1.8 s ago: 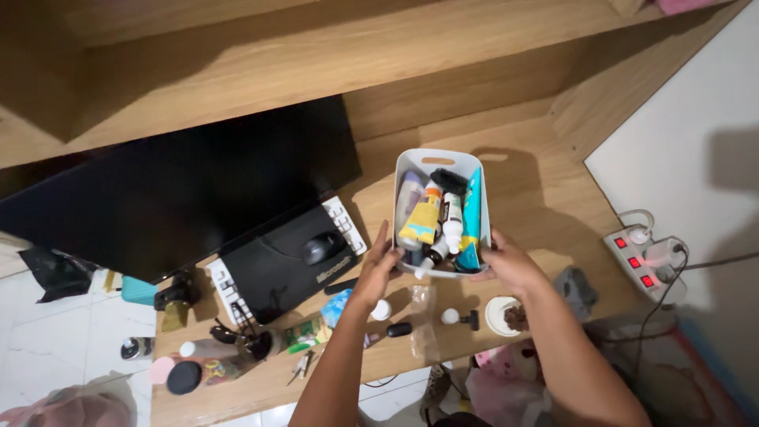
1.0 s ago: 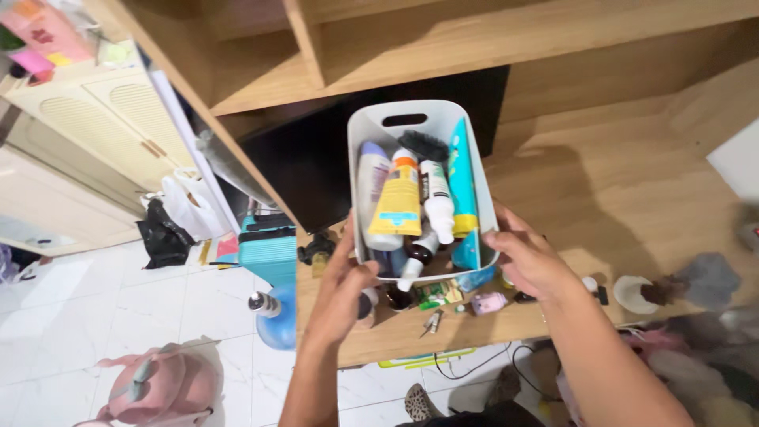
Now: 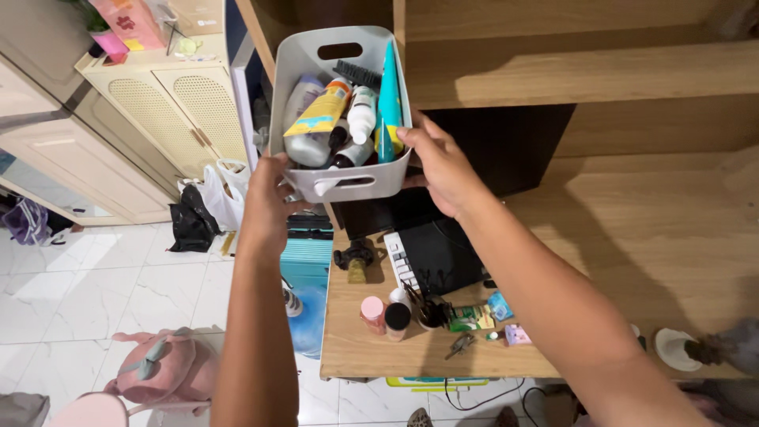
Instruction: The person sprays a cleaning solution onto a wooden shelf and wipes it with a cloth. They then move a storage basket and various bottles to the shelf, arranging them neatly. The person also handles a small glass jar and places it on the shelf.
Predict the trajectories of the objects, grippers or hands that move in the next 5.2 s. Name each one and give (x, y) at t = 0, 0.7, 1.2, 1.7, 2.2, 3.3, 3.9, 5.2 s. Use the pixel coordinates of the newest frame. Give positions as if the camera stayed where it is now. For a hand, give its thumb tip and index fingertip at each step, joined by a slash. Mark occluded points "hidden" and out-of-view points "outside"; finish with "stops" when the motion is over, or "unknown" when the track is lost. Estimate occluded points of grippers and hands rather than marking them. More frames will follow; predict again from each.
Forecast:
gray storage basket of toiletries: (342, 116) (334, 58) (338, 69) (346, 73) stops
pink bottle with pink cap: (374, 313) (374, 313) (374, 313) (374, 313) (374, 313) (384, 239) (480, 48) hidden
left hand: (274, 159)/(288, 148) (327, 100)/(298, 61) (330, 100)/(285, 83) (400, 223)/(388, 208) (360, 306)/(363, 271) (402, 246)/(381, 205) (471, 130)/(451, 93) (426, 137)/(423, 120)
right hand: (403, 132)/(395, 108) (369, 113)/(399, 66) (374, 101)/(396, 73) (419, 210)/(421, 192) (398, 321)/(391, 289) (407, 270)/(417, 219) (481, 74)/(503, 31) unknown

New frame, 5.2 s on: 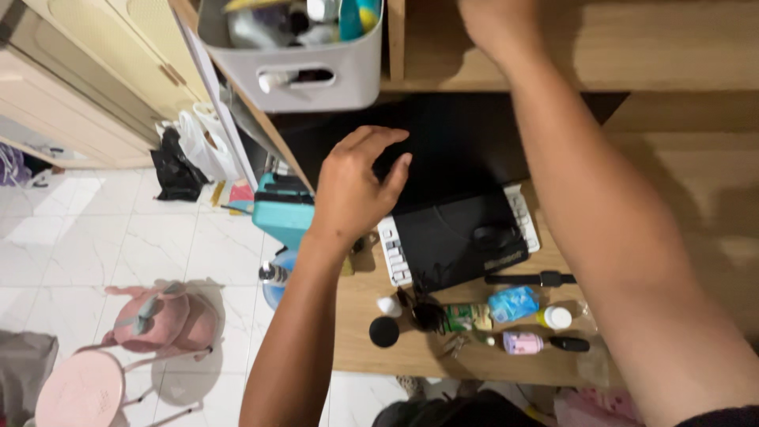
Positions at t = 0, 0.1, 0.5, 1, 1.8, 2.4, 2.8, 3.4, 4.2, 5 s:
black-lidded jar of hair ties: (384, 331) (384, 331) (384, 331) (389, 320) (457, 141) outside outside outside outside hidden
translucent white bottle with red print: (389, 306) (389, 306) (389, 306) (395, 299) (542, 107) outside outside outside hidden hidden
left hand: (405, 159)/(402, 133) (390, 184)/(386, 160) (358, 314)/(359, 284) (401, 333)/(383, 306) (474, 186)/(423, 122) outside outside (422, 7)/outside (440, 22)/outside (419, 330)/(407, 299)

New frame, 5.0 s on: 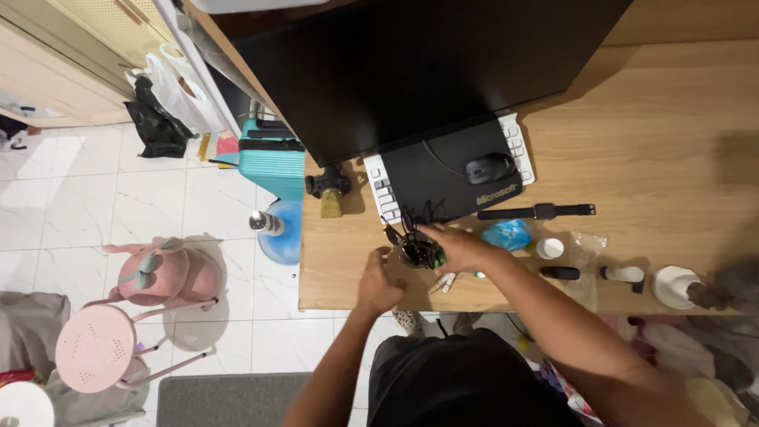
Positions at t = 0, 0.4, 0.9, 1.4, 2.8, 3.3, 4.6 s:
left hand: (398, 276)/(385, 247) (410, 259)/(396, 223) (417, 259)/(407, 225) (416, 254)/(414, 223) (402, 242)/(399, 236) (406, 234)/(402, 223) (404, 217)/(414, 212)
right hand: (437, 277)/(418, 223) (422, 260)/(417, 214) (420, 256)/(415, 219) (429, 248)/(426, 219) (427, 241)/(431, 235) (443, 259)/(447, 254) (424, 256)/(416, 213)

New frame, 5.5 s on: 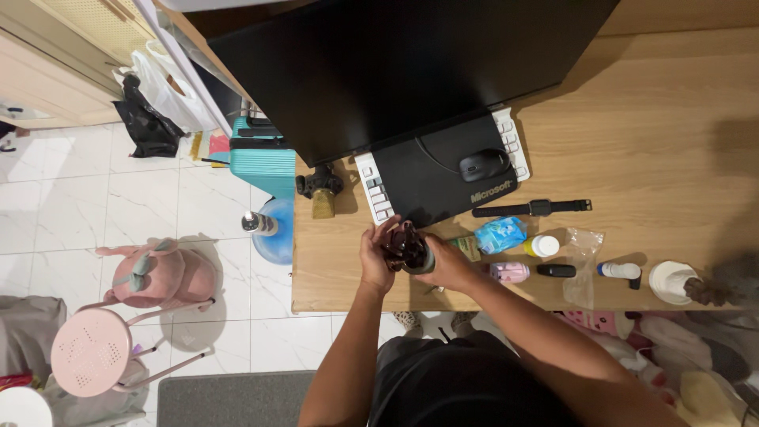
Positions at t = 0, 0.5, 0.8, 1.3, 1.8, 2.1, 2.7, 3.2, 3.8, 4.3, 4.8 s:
dark glass jar holding eyeglasses: (410, 249) (424, 198) (466, 55) outside outside outside outside stops
blue plastic packet: (500, 234) (500, 234) (500, 234) (500, 234) (500, 234) (500, 234) (500, 234) (500, 234) (503, 234) (505, 217) (613, 191)
left hand: (370, 225)/(399, 216) (344, 164)/(402, 138) outside outside outside outside outside (516, 165)/(521, 144) (471, 248)/(471, 223) (490, 227)/(495, 196) (570, 162)/(587, 161)
right hand: (414, 278)/(418, 231) (414, 234)/(434, 171) (424, 99)/(480, 16) outside outside outside outside (567, 159)/(575, 141) (518, 237)/(503, 217) (518, 217)/(513, 202) (603, 227)/(633, 161)

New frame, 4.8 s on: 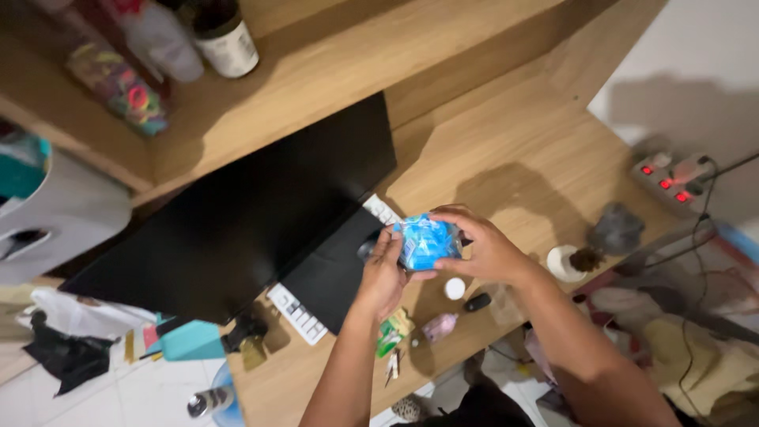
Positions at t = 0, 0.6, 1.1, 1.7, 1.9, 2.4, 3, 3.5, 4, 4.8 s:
blue plastic packet: (427, 242) outside outside outside stops
white pill bottle with yellow label: (454, 288) (454, 288) (454, 288) (454, 288) (454, 288) (454, 288) (451, 275) (454, 263) (494, 225) (509, 105)
small white bottle with blue base: (520, 272) (520, 272) (520, 272) (520, 272) (520, 272) (520, 272) (520, 272) (520, 272) (520, 272) (544, 190)
left hand: (397, 231)/(411, 224) (539, 43)/(534, 28) (546, 65)/(540, 50) (515, 102)/(508, 91) (497, 125)/(491, 113) (432, 251)/(426, 237) (388, 329)/(380, 305) (422, 303)/(406, 272) (497, 242)/(488, 210) (537, 113)/(518, 83)
right hand: (438, 269)/(428, 216) (592, 47)/outside outside outside (601, 52)/(611, 45) (468, 245)/(463, 230) (446, 289)/(445, 260) (454, 276)/(452, 241) (512, 239)/(502, 206) (546, 200)/(539, 182)

